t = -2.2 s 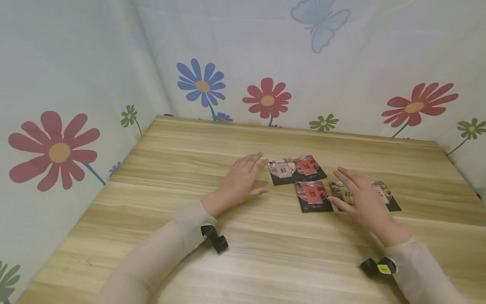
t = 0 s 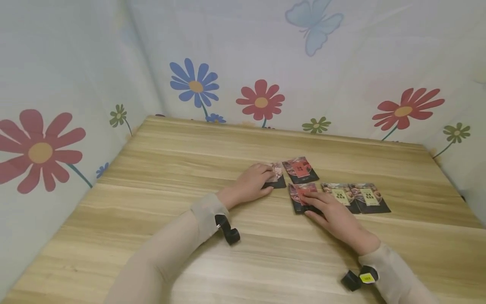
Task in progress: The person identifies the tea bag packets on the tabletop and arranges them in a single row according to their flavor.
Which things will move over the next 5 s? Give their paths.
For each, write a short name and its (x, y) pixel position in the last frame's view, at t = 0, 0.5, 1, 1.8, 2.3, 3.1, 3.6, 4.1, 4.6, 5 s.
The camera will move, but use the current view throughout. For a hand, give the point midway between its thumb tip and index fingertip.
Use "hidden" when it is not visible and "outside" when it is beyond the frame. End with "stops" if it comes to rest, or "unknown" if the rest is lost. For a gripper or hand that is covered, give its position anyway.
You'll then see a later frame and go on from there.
pale pink and black tea packet: (273, 175) (266, 181) (259, 188) (248, 197) (242, 200) stops
red and black tea packet: (305, 198) (305, 198) (306, 199) (306, 198) (306, 198) (305, 199) (304, 200) (299, 201) (293, 202) (283, 204)
left hand: (269, 180) (262, 185) (256, 192) (244, 201) (237, 205) stops
right hand: (297, 204) (297, 205) (296, 205) (297, 204) (297, 204) (296, 204) (294, 205) (287, 207) (280, 208) (270, 210)

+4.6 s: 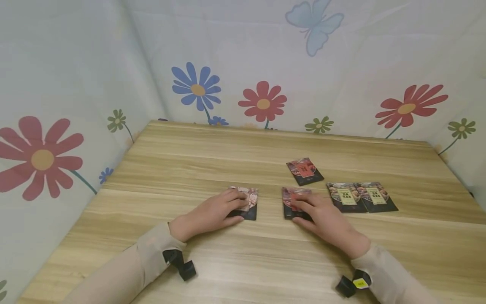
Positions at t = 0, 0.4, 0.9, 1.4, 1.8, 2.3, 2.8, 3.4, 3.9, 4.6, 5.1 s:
red and black tea packet: (298, 203) (288, 205) (280, 206) (274, 207) stops
red and black tea packet: (305, 171) (305, 171) (305, 171) (305, 171) (305, 171) (305, 171) (304, 173) (304, 173) (305, 177) (306, 185) (306, 193)
right hand: (286, 209) (276, 211) (268, 213) (262, 212) (260, 212) (273, 199) (296, 180) (296, 176) (295, 180) (296, 189) (297, 197)

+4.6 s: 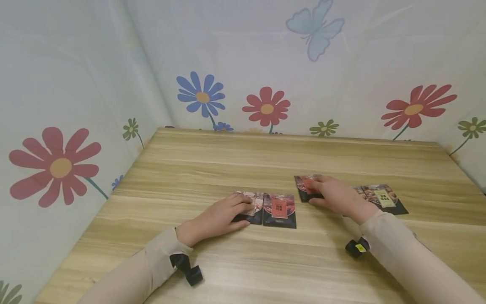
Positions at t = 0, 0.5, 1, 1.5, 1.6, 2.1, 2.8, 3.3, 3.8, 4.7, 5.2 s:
red and black tea packet: (311, 187) (312, 196) (313, 204) (312, 209) stops
right hand: (302, 192) (302, 200) (304, 208) (303, 214) (302, 215) (301, 217) (304, 213) (329, 202) (341, 198) (340, 203) (339, 205)

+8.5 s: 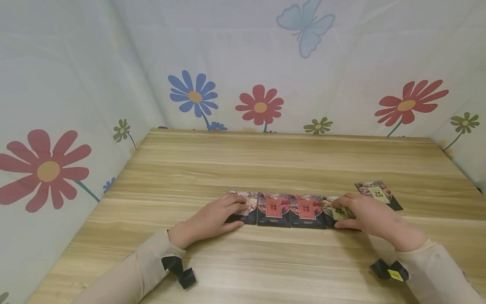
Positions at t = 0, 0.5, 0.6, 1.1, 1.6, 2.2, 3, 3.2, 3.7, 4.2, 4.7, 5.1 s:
yellow and black tea packet: (379, 195) (379, 195) (379, 195) (377, 196) (377, 197) (378, 197) (378, 199) (377, 201) (376, 203) (375, 206) (374, 212) (373, 214)
right hand: (326, 214) (333, 204) (335, 203) (349, 196) (357, 195) (359, 194) (359, 196) (358, 198) (356, 201) (356, 205) (353, 210) (352, 213)

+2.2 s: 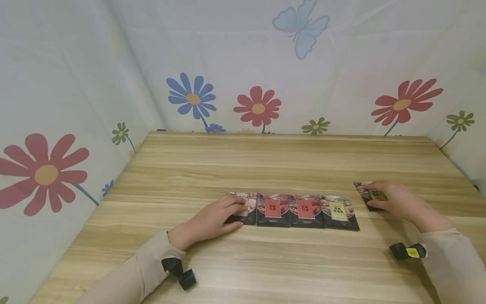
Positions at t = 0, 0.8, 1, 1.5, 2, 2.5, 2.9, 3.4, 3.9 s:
yellow and black tea packet: (376, 196) (376, 197) (375, 199) (374, 202) (373, 205) (372, 211) (372, 213) (371, 213) hidden
right hand: (357, 193) (357, 195) (357, 197) (355, 200) (354, 204) (352, 209) stops

